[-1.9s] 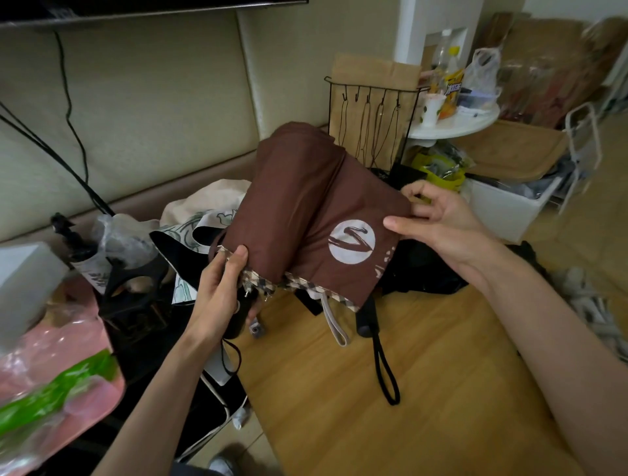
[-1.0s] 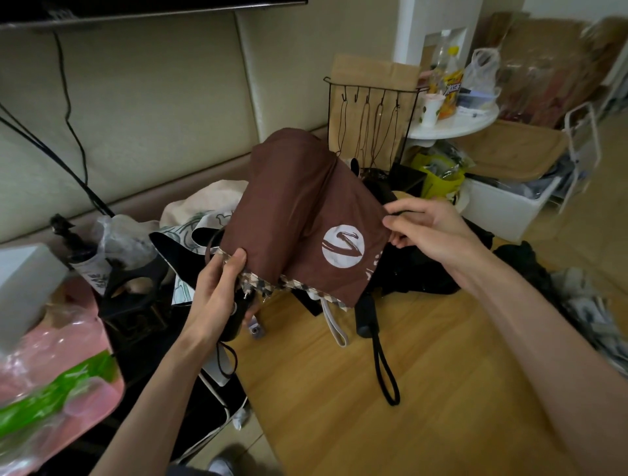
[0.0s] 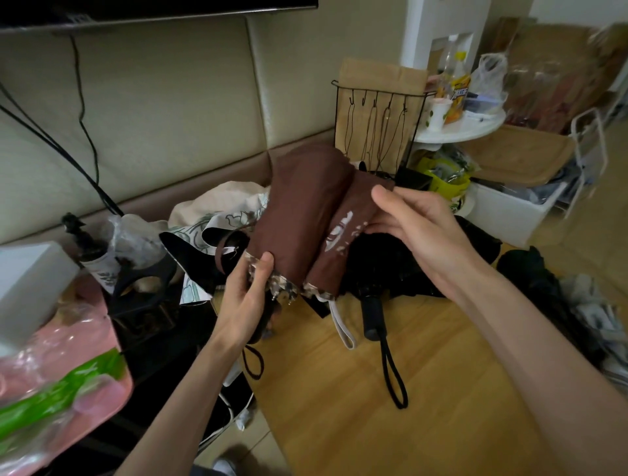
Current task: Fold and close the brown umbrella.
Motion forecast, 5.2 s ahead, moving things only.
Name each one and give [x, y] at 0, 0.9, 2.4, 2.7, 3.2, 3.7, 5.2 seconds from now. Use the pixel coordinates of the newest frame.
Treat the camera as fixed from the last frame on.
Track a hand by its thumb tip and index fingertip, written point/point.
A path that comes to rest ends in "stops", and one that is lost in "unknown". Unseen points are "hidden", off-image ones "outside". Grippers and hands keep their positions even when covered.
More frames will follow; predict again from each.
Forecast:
brown folding umbrella: [308, 226] [309, 224] [329, 230] [327, 227] [287, 220] [288, 226] [306, 232]
left hand: [271, 252]/[279, 267] [280, 263]/[287, 248] [294, 266]/[278, 236] [342, 289]/[300, 234] [298, 259]/[277, 243] [273, 259]/[266, 250] [283, 264]/[275, 249]
right hand: [377, 194]/[358, 203] [310, 177]/[344, 147] [341, 182]/[363, 175] [332, 181]/[361, 173] [343, 172]/[354, 155] [332, 212]/[333, 188] [376, 258]/[364, 217]

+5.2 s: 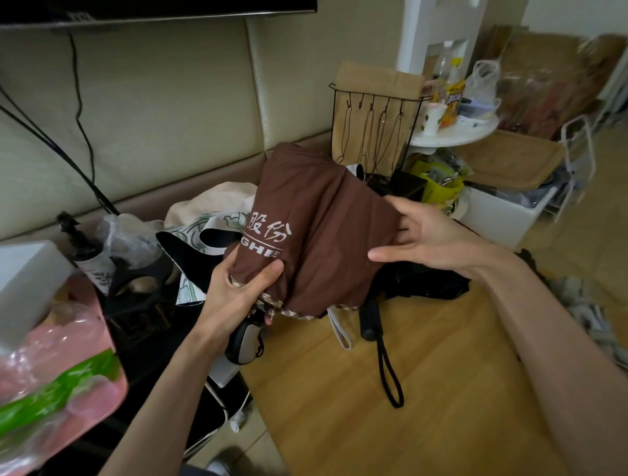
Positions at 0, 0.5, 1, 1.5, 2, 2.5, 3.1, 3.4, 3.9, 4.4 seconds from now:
brown folding umbrella: [304, 234] [290, 220] [290, 221] [287, 219] [282, 222] [283, 221] [282, 227] [280, 230] [284, 229] [277, 225]
left hand: [281, 265]/[273, 250] [267, 250]/[261, 246] [268, 245]/[262, 239] [272, 246]/[255, 232] [264, 246]/[246, 233] [259, 251]/[244, 233] [261, 256]/[246, 233] [258, 258]/[243, 234] [257, 259]/[247, 238] [253, 253]/[244, 236]
right hand: [373, 259]/[362, 219] [351, 245]/[346, 239] [371, 224]/[361, 214] [362, 250]/[364, 247] [354, 260]/[346, 246] [367, 194]/[363, 188] [357, 196]/[346, 191] [355, 213]/[345, 212] [373, 198]/[370, 193] [348, 223]/[347, 197]

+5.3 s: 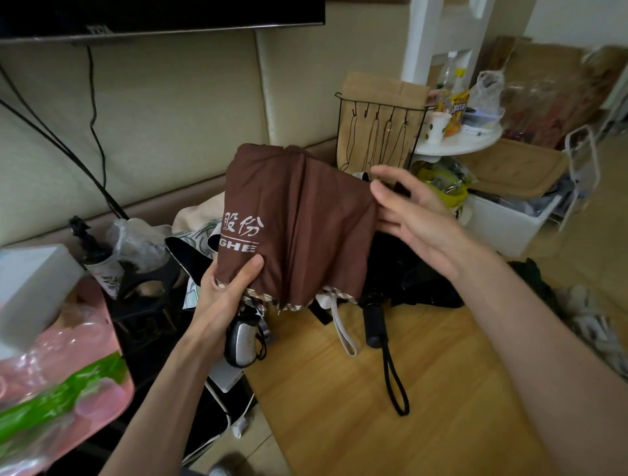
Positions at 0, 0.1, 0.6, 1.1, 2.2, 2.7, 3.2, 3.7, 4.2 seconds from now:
brown folding umbrella: [289, 229] [287, 228] [288, 227] [290, 243] [301, 245] [312, 252] [327, 263] [324, 259] [320, 254]
left hand: [260, 258]/[256, 245] [260, 256]/[255, 244] [262, 256]/[255, 243] [288, 262]/[279, 239] [278, 269]/[281, 238] [279, 280]/[288, 248] [296, 287]/[309, 255] [285, 283]/[300, 255] [289, 270]/[292, 244]
right hand: [368, 192]/[366, 178] [351, 219]/[351, 210] [347, 256]/[345, 245] [299, 242]/[306, 184] [321, 205]/[330, 198] [319, 196]/[332, 203] [326, 188]/[346, 203] [337, 216]/[333, 203] [338, 184]/[345, 191]

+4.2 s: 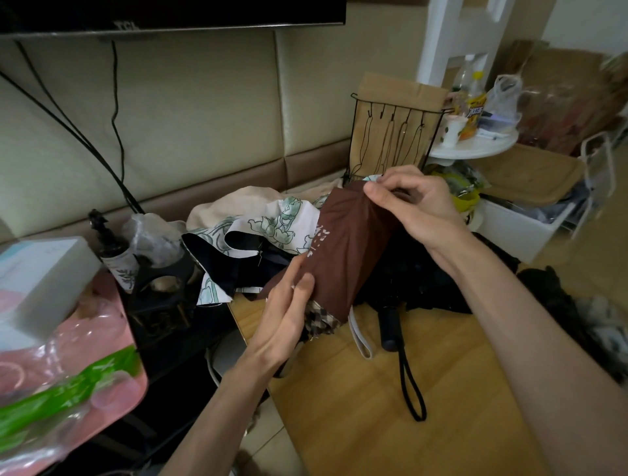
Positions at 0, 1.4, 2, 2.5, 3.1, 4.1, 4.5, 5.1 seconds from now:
brown folding umbrella: [341, 255] [358, 250] [315, 242] [319, 256] [318, 254] [340, 253] [340, 260] [337, 266]
left hand: [310, 270]/[311, 244] [358, 292]/[335, 249] [339, 278]/[305, 244] [317, 281]/[303, 264] [317, 282]/[299, 253] [324, 272]/[304, 256] [320, 279]/[303, 259] [311, 288]/[300, 264]
right hand: [362, 186]/[368, 193] [363, 208]/[389, 203] [337, 208]/[345, 180] [362, 227]/[364, 206] [379, 235]/[371, 221] [406, 253]/[402, 229] [405, 239]/[399, 231] [410, 244]/[404, 243]

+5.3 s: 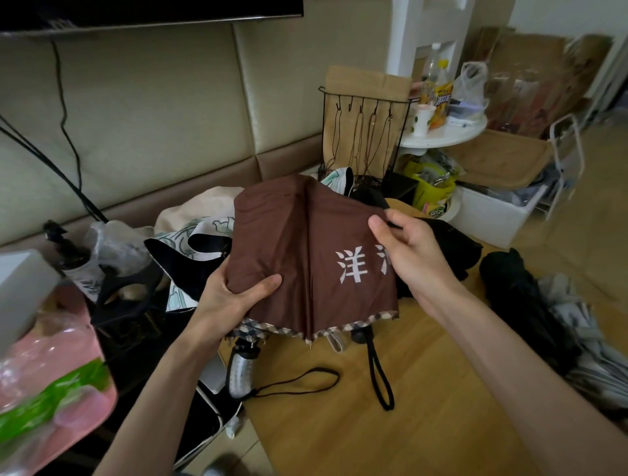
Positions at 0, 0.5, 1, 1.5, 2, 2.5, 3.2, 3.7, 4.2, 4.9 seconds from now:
brown folding umbrella: [301, 260] [286, 260] [291, 266] [302, 264] [306, 266] [302, 252] [289, 266] [287, 266] [283, 258] [289, 255]
left hand: [280, 279]/[264, 256] [292, 302]/[288, 255] [294, 296]/[299, 265] [296, 311]/[294, 252] [306, 317]/[294, 253] [346, 296]/[283, 241] [254, 310]/[270, 272] [256, 259]/[286, 265] [242, 257]/[274, 257] [265, 262]/[260, 240]
right hand: [374, 218]/[361, 218] [302, 214]/[292, 227] [299, 250]/[278, 234] [298, 224]/[330, 210] [282, 226]/[317, 204] [277, 216]/[320, 194] [302, 194]/[309, 183] [309, 181]/[305, 172] [298, 226]/[307, 200] [345, 208]/[342, 189]

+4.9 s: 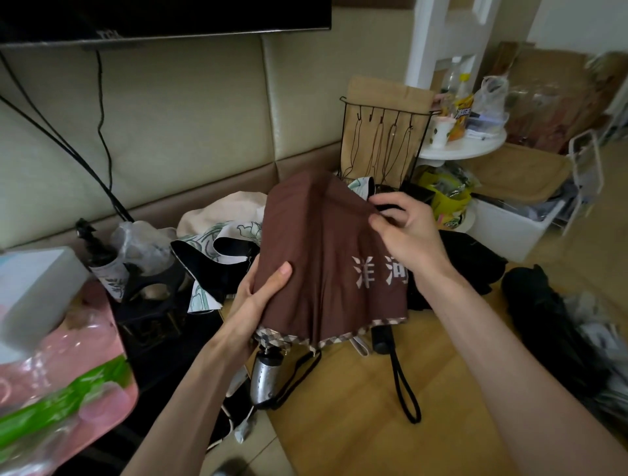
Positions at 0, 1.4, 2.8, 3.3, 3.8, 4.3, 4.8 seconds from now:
brown folding umbrella: [316, 263] [314, 276] [310, 275] [313, 282] [313, 280] [312, 286] [312, 286]
right hand: [372, 218]/[369, 200] [339, 265]/[321, 232] [330, 251]/[319, 226] [324, 275]/[309, 246] [317, 254]/[306, 236] [345, 322]/[316, 291] [343, 324]/[317, 298]

